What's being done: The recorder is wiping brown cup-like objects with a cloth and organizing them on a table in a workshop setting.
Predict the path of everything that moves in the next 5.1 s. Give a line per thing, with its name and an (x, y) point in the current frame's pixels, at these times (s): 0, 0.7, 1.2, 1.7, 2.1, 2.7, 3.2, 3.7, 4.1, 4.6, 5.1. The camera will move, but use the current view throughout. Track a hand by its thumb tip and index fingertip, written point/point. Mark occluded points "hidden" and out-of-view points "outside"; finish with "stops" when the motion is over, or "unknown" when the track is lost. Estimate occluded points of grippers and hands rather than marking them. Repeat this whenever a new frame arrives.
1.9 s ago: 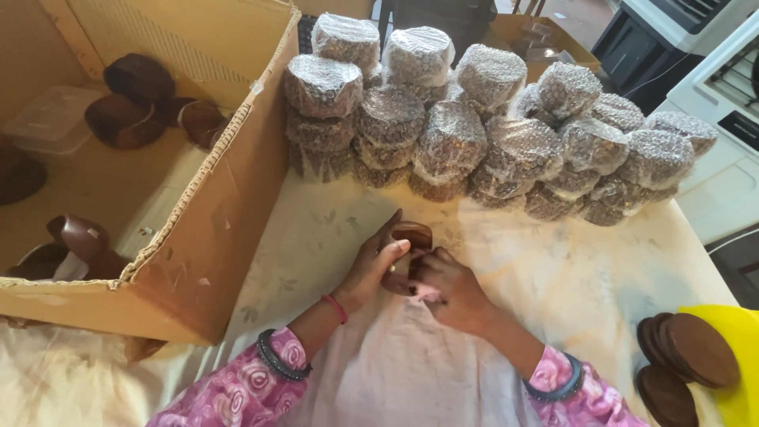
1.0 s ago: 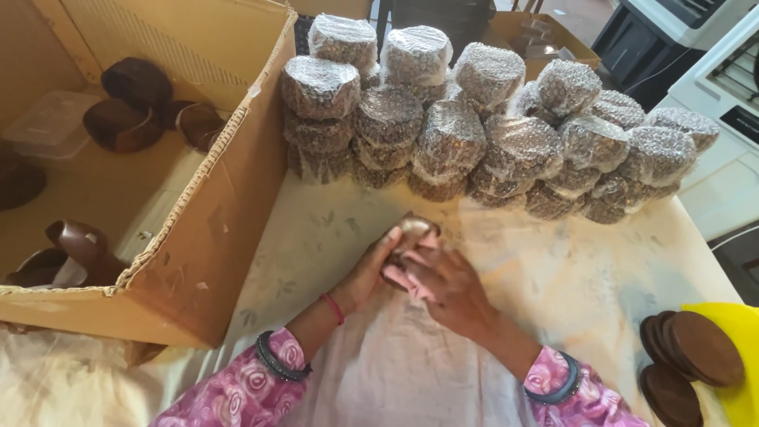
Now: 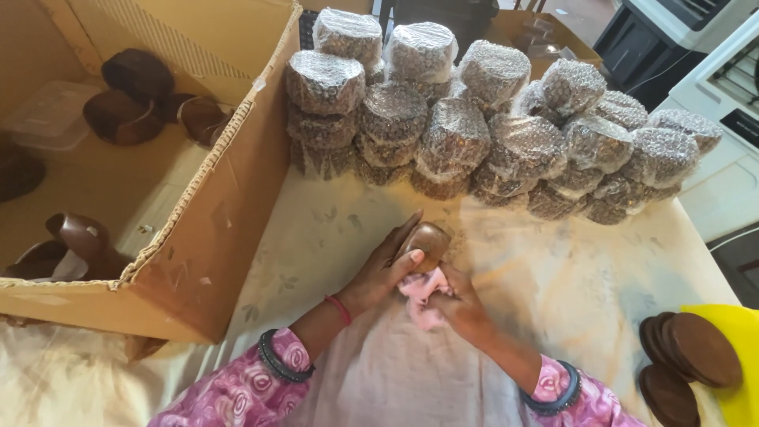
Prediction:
brown wooden coaster holder: (421, 249) (409, 249) (426, 276) (408, 248) (412, 248) (409, 247) (408, 238) (422, 265) (410, 248) (412, 254) (415, 258)
pink wiping cloth: (425, 293) (432, 264) (445, 243) (425, 264) (421, 284) (412, 287) (450, 265) (452, 258) (442, 268) (424, 269) (421, 294)
left hand: (422, 253)/(420, 212) (394, 225)/(421, 228) (429, 258)/(438, 249) (413, 232)/(423, 225) (421, 241)/(423, 225) (419, 242)/(423, 228) (398, 230)/(412, 220) (429, 257)/(437, 237) (405, 235)/(422, 222) (401, 227)/(424, 220) (414, 237)/(440, 243)
right hand: (430, 300)/(415, 279) (440, 266)/(432, 260) (449, 258)/(450, 229) (436, 270)/(426, 249) (430, 287)/(418, 273) (427, 293)/(414, 276) (460, 246)/(451, 246) (450, 252)/(449, 227) (435, 263)/(438, 254) (425, 278)/(420, 238) (420, 300)/(409, 271)

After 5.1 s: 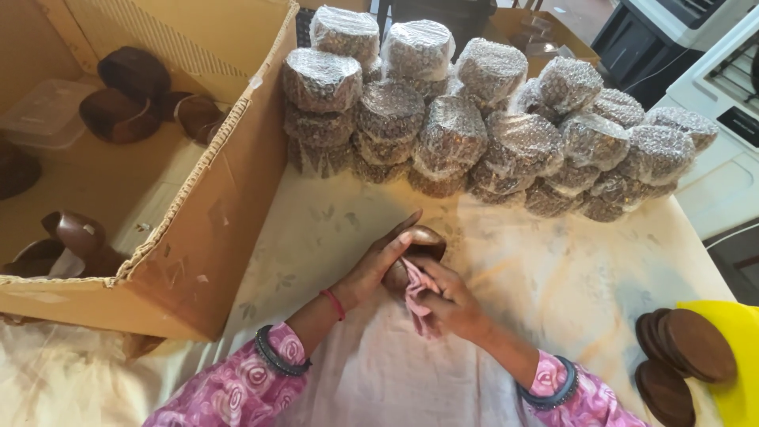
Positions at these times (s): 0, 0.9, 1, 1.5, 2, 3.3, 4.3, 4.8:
brown wooden coaster holder: (412, 256) (408, 256) (408, 257) (417, 257) (421, 254) (387, 238) (413, 260) (411, 255)
pink wiping cloth: (419, 292) (418, 303) (426, 297) (425, 286) (414, 293) (426, 278) (419, 280) (413, 293)
left hand: (410, 235)/(436, 241) (399, 226)/(420, 218) (400, 228)/(425, 224) (405, 239)/(419, 210) (395, 233)/(423, 213) (375, 212)/(390, 199) (409, 240)/(429, 236) (400, 228)/(424, 224)
right hand: (418, 299)/(406, 269) (423, 291)/(415, 273) (427, 285)/(417, 263) (431, 286)/(419, 255) (425, 292)/(404, 260) (437, 287)/(425, 260) (430, 291)/(415, 263) (405, 312)/(406, 282)

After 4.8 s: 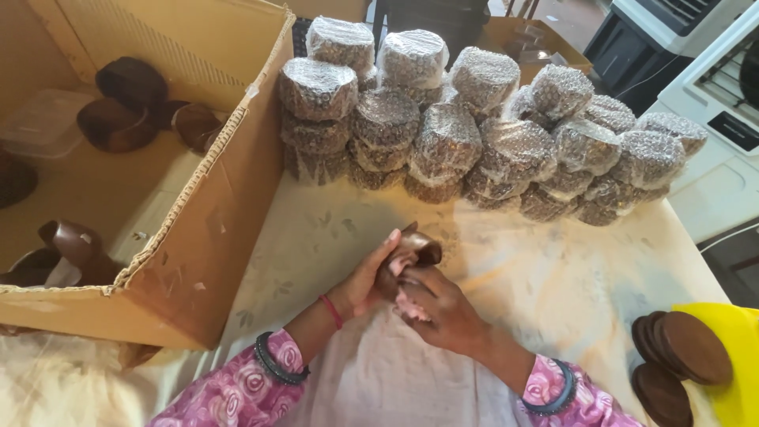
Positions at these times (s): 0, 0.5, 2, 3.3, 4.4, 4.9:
brown wooden coaster holder: (407, 261) (419, 260) (403, 259) (405, 262) (424, 277) (414, 260)
pink wiping cloth: (409, 299) (420, 295) (445, 255) (421, 289) (450, 248) (461, 243)
left hand: (396, 235)/(420, 230) (414, 247)/(420, 226) (392, 227)/(426, 238) (401, 233)/(431, 239) (411, 248)/(429, 246) (398, 235)/(422, 238)
right hand: (401, 318)/(402, 288) (405, 305)/(411, 273) (452, 275)/(438, 254) (422, 285)/(405, 253) (443, 257)/(445, 231) (450, 254)/(454, 231)

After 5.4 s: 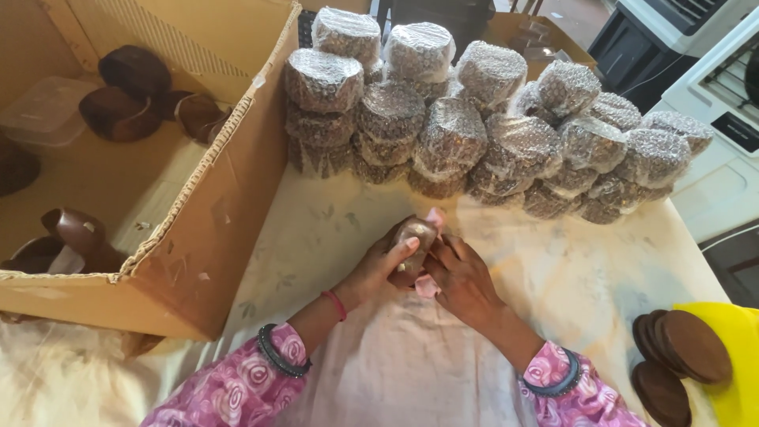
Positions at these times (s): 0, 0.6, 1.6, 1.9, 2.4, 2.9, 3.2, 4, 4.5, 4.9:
brown wooden coaster holder: (412, 251) (414, 253) (413, 245) (412, 245) (412, 231) (413, 253) stops
pink wiping cloth: (428, 276) (418, 300) (447, 237) (444, 227) (458, 251) (456, 252) (426, 267) (422, 299) (415, 303) (423, 274)
left hand: (414, 240)/(427, 229) (419, 250)/(411, 214) (409, 233)/(428, 233) (419, 245)/(429, 226) (400, 231)/(417, 213) (403, 226)/(430, 224) (401, 226)/(424, 222) (417, 236)/(430, 223) (414, 234)/(423, 216) (411, 229)/(427, 220)
right hand: (431, 282)/(421, 257) (412, 300)/(397, 284) (456, 266)/(443, 235) (437, 269)/(426, 251) (446, 263)/(446, 238) (452, 264)/(453, 237) (436, 288)/(423, 242) (430, 295)/(418, 277) (426, 298)/(415, 271) (427, 292)/(412, 257)

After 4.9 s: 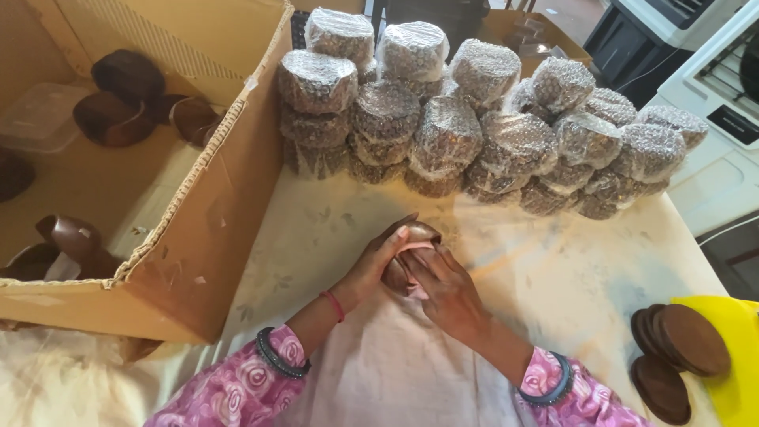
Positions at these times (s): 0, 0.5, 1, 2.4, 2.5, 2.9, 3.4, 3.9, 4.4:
brown wooden coaster holder: (409, 255) (400, 256) (397, 244) (414, 248) (414, 247) (404, 248) (410, 254) (406, 257) (392, 238)
pink wiping cloth: (416, 274) (432, 258) (434, 265) (435, 279) (434, 284) (418, 292) (452, 252) (435, 234) (438, 256)
left hand: (403, 229)/(420, 219) (395, 224)/(421, 230) (381, 218)/(410, 221) (417, 256)/(404, 203) (417, 251)/(406, 206) (395, 229)/(409, 213) (396, 226)/(422, 229) (411, 242)/(414, 220) (366, 217)/(393, 206)
right hand: (421, 292)/(405, 257) (430, 276)/(422, 251) (435, 273)/(430, 254) (444, 258)/(438, 247) (439, 264)/(434, 255) (429, 287)/(426, 266) (438, 256)/(443, 233) (427, 272)/(417, 255) (438, 278)/(431, 269)

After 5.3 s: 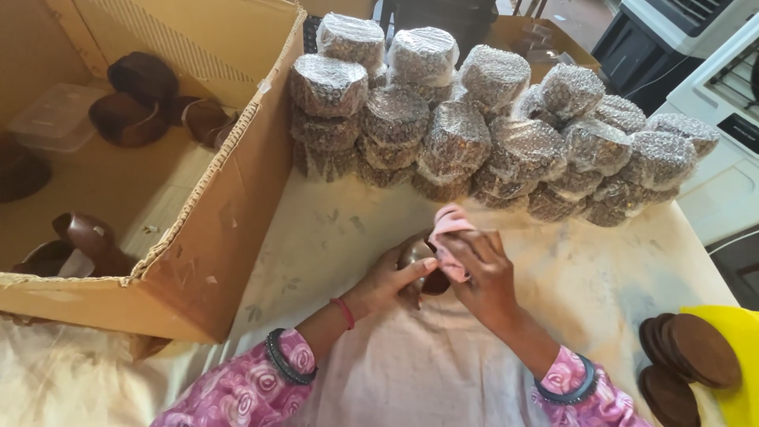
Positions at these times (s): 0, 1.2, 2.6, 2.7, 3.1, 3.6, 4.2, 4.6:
brown wooden coaster holder: (423, 268) (423, 266) (439, 258) (438, 260) (445, 247) (415, 248) (426, 258) (434, 261)
pink wiping cloth: (451, 241) (421, 309) (468, 250) (469, 251) (476, 252) (428, 244) (433, 230) (446, 232)
left hand: (431, 260)/(433, 232) (418, 249)/(430, 230) (458, 318)/(459, 275) (444, 316)/(452, 282) (432, 281)/(429, 273) (423, 286)/(427, 266) (422, 297)/(424, 285) (423, 297)/(428, 286)
right hand: (451, 258)/(447, 235) (415, 310)/(410, 294) (462, 251)/(463, 236) (463, 252)/(465, 237) (476, 228)/(477, 238) (417, 285)/(417, 254) (436, 245)/(427, 229) (449, 245)/(439, 229)

